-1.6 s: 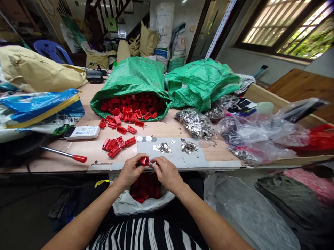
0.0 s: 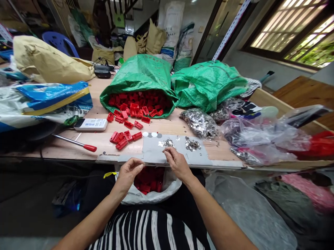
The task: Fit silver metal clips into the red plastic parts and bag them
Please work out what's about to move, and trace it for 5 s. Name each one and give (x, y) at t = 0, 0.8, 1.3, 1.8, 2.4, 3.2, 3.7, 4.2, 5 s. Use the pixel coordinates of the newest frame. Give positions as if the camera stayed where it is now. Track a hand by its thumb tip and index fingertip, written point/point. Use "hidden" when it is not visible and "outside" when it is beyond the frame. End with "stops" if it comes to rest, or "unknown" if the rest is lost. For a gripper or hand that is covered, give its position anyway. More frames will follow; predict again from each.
red plastic part: (137, 136) (140, 144) (148, 163) (150, 162) (150, 165) (153, 170) (153, 170) (159, 168) (156, 168)
left hand: (145, 165)/(143, 164) (141, 160)/(136, 153) (151, 164)/(147, 158) (155, 167)/(149, 157) (148, 161)/(150, 150) (151, 164)/(157, 159) (152, 164)/(156, 156) (156, 161)/(160, 158) (157, 173)/(157, 164)
right hand: (165, 151)/(162, 153) (145, 148)/(142, 147) (174, 153)/(174, 151) (180, 148)/(179, 149) (161, 158)/(160, 159) (160, 166)/(155, 168) (159, 166)/(163, 165) (162, 165)/(168, 164) (162, 170)/(162, 164)

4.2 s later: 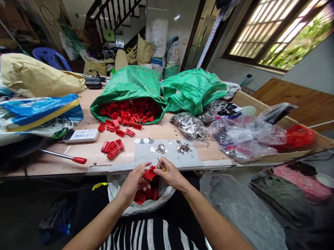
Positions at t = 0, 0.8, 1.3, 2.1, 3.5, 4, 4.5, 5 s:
red plastic part: (150, 174) (147, 175) (143, 170) (143, 167) (148, 160) (148, 161) (144, 159) (143, 161)
small yellow-handled screwdriver: (162, 166) (161, 169) hidden hidden hidden hidden hidden (152, 165)
left hand: (147, 167)/(152, 164) (148, 179)/(148, 170) (144, 172)/(141, 165) (143, 168)/(141, 160) (147, 163)/(147, 152) (153, 168)/(149, 156) (149, 164)/(147, 153) (146, 166)/(148, 154)
right hand: (153, 170)/(159, 169) (153, 175)/(154, 169) (167, 145)/(165, 146) (168, 145)/(166, 145) unknown

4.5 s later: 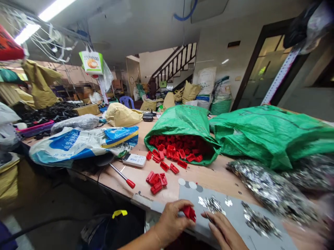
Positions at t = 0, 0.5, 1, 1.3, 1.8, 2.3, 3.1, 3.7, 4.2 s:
red plastic part: (189, 213) (187, 214) (188, 216) (187, 216) (187, 216) (189, 227) (190, 239) hidden hidden
red plastic part: (163, 179) (163, 179) (163, 179) (163, 179) (163, 179) (163, 179) (163, 179) (162, 179) (176, 208)
small yellow-handled screwdriver: hidden (199, 229) (201, 229) (199, 228) (199, 229) (206, 246) hidden hidden hidden
left hand: (196, 224)/(194, 206) (192, 225)/(195, 208) (191, 225)/(196, 210) (191, 224)/(194, 212) (192, 225)/(193, 212) (188, 218)/(187, 220) (189, 231)/(186, 238) (183, 245)/(182, 244) (179, 224)/(174, 204)

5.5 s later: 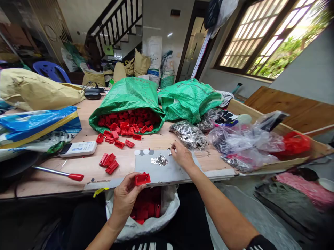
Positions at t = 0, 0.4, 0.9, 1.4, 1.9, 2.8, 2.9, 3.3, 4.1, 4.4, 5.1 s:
red plastic part: (142, 179) (145, 181) (146, 185) (146, 187) (146, 187) (148, 191) (148, 191) (151, 197) (139, 182) (138, 181) (139, 176)
small yellow-handled screwdriver: hidden (163, 175) (158, 181) (161, 183) (160, 180) (160, 182) (161, 183) (163, 190) hidden hidden (157, 172)
left hand: (143, 184)/(139, 175) (147, 185)/(144, 176) (148, 188)/(147, 179) (148, 190)/(146, 181) (147, 190)/(147, 183) (150, 193)/(149, 184) (150, 194)/(149, 186) (150, 202)/(150, 192) (140, 188)/(137, 178) (139, 187)/(135, 177) (140, 176)/(138, 164)
right hand: (172, 150)/(170, 149) (156, 176)/(156, 177) (154, 183)/(152, 185) (154, 185)/(156, 188) (154, 183)/(155, 187) (152, 187)/(157, 185) (152, 188)/(157, 186) (157, 197)/(160, 192) (153, 162)/(151, 161) (155, 159)/(155, 160) (151, 174)/(149, 175)

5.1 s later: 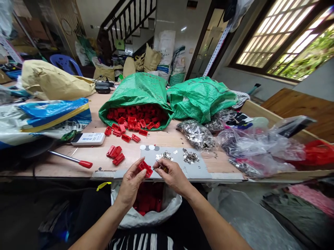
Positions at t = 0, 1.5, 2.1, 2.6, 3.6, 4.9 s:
small yellow-handled screwdriver: (163, 167) (162, 168) (157, 173) (156, 174) (162, 176) hidden
left hand: (146, 169)/(144, 157) (152, 176)/(151, 166) (150, 175)/(152, 166) (149, 175)/(152, 167) (147, 170)/(143, 169) (150, 199)/(152, 191)
right hand: (157, 169)/(155, 169) (161, 170)/(157, 168) (158, 175)/(154, 174) (158, 175)/(155, 176) (161, 179)/(157, 177) (145, 175)/(143, 173)

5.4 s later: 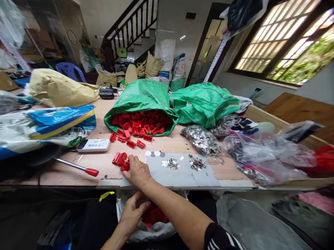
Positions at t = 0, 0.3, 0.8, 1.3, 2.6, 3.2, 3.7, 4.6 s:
red plastic part: (125, 166) (143, 173) (149, 186) (150, 180) (155, 190) (157, 195) (161, 205) (161, 191)
small yellow-handled screwdriver: hidden hidden hidden hidden (168, 183) (168, 186) (172, 190) (175, 187)
left hand: (151, 202)/(152, 194) (143, 186)/(141, 177) (154, 191)/(149, 179) (154, 187)/(150, 175) (152, 182)/(155, 183) (156, 184)/(156, 185) (163, 190)/(161, 193) (166, 197)/(164, 186)
right hand: (124, 172)/(129, 159) (141, 182)/(144, 167) (183, 164)/(183, 161) (183, 159)/(182, 159) (164, 184)/(160, 185) (165, 188)/(160, 190) (164, 198)/(168, 193) (167, 191)/(168, 185)

